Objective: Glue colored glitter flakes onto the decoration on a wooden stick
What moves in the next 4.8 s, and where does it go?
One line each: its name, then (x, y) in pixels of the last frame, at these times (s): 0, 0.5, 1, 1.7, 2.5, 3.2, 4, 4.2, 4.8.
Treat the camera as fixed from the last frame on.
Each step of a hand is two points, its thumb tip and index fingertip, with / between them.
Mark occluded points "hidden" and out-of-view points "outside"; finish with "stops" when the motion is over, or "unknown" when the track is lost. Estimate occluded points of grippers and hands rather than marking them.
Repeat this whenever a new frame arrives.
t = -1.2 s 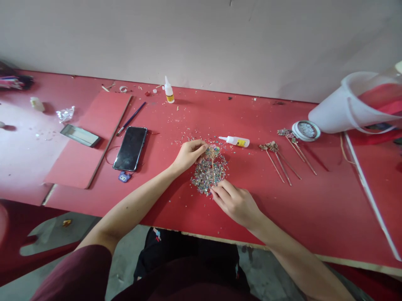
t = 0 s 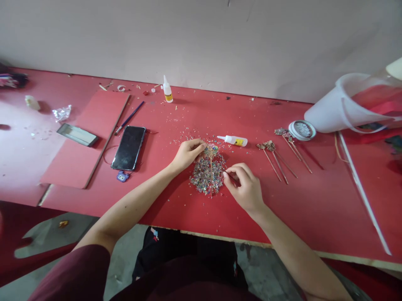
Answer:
small dark tweezers: (231, 175) (230, 173) (224, 178) (224, 178) (223, 179) stops
right hand: (226, 175)/(226, 174) (226, 174)/(225, 172) (219, 177)/(218, 175) (218, 178)/(217, 176) unknown

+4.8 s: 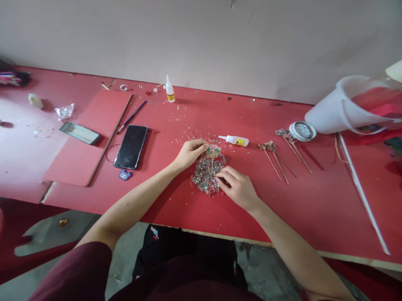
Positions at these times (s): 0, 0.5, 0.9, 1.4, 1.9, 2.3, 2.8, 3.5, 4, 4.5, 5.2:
small dark tweezers: (223, 180) (224, 179) (226, 179) (226, 179) (226, 179) (224, 181) (226, 179) (230, 177) (232, 177) (235, 175) (236, 175)
right hand: (218, 179)/(216, 178) (218, 179)/(217, 177) (220, 179)/(219, 178) (220, 179)/(220, 179) (221, 178)/(221, 179) (219, 180)/(219, 180) (223, 178)/(221, 177) (227, 176)/(226, 176) (228, 177)/(227, 178) (231, 173)/(232, 175) (233, 175)/(233, 177)

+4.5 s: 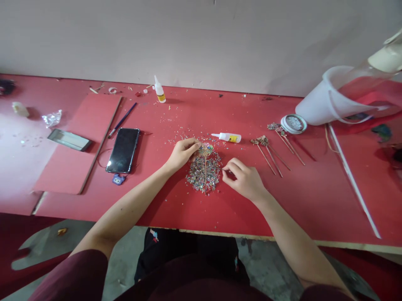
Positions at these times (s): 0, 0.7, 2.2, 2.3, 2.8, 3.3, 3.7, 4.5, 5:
small dark tweezers: (229, 172) (230, 172) (231, 172) (230, 172) (229, 172) (230, 172) (228, 182) (234, 184) (232, 183)
right hand: (226, 170)/(227, 172) (227, 172)/(227, 174) (227, 171)/(227, 173) (227, 172)/(227, 173) (226, 172)/(226, 173) (226, 173)/(225, 174) (223, 183)/(221, 183) (228, 187)/(227, 189) (225, 187)/(224, 188)

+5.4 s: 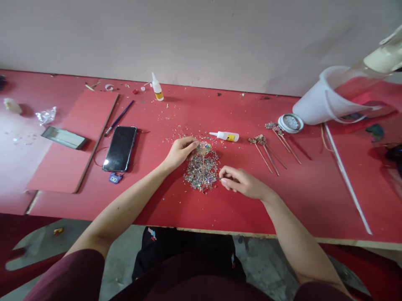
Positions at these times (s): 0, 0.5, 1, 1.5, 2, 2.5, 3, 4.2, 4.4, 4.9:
small dark tweezers: (226, 176) (221, 177) (218, 176) (220, 178) (221, 178) (221, 178) (220, 177) (227, 146) (228, 148) (223, 151)
right hand: (224, 183)/(225, 184) (218, 180)/(218, 180) (214, 178)/(212, 178) (217, 179)/(215, 180) (218, 179)/(217, 180) (218, 180)/(217, 181) (217, 177)/(216, 178) (221, 144)/(221, 144) (221, 146)/(221, 146) (217, 151)/(218, 152)

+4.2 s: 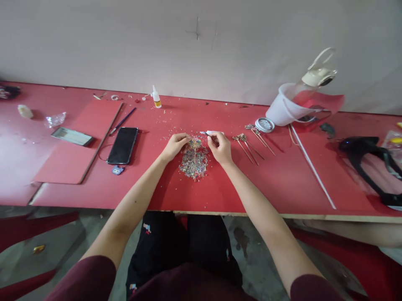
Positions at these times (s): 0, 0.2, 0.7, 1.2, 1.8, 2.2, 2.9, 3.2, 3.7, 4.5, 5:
wooden stick with glitter decoration: (195, 152) (195, 151) (194, 151) (194, 153) (185, 150) (185, 150) (185, 150) (185, 150) (185, 150) (196, 154) (197, 155)
small dark tweezers: (214, 140) (214, 141) (211, 144) (209, 148) (205, 153) stops
left hand: (192, 138)/(190, 143) (192, 138)/(190, 143) (191, 139)/(189, 144) (190, 140)/(189, 145) (184, 138)/(182, 142) (184, 138)/(183, 142) (184, 138)/(183, 142) (184, 138)/(184, 142) (184, 138)/(183, 142) (192, 142)/(192, 146) (192, 143)/(191, 147)
right hand: (209, 138)/(209, 138) (209, 139)/(209, 140) (206, 144)/(208, 145) (203, 150)/(203, 150) (202, 154)/(201, 155) (202, 155)/(202, 156) (204, 154)/(204, 155) (204, 155)/(204, 156) (204, 155)/(203, 156) (203, 152)/(202, 152) (202, 153)/(201, 153)

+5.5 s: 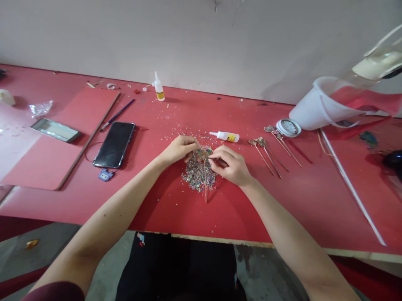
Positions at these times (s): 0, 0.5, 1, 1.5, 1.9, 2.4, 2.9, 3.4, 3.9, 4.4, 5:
small dark tweezers: (217, 160) (217, 160) (217, 161) (217, 161) (219, 158) (224, 151) (222, 149) (225, 148) stops
left hand: (199, 147)/(199, 152) (200, 146)/(198, 152) (199, 146)/(199, 151) (199, 146)/(199, 151) (199, 146)/(199, 151) (200, 146)/(198, 151) (203, 146)/(200, 153) (197, 137)/(185, 150) (211, 168)/(204, 176) (211, 164)/(205, 170) (209, 165)/(204, 169)
right hand: (212, 161)/(210, 161) (212, 161)/(210, 161) (213, 161)/(210, 161) (213, 162)/(210, 161) (214, 159)/(213, 157) (217, 150)/(216, 156) (215, 150)/(222, 157) (217, 148)/(224, 155) (220, 146)/(225, 152) (220, 147)/(225, 153) (218, 149)/(223, 154)

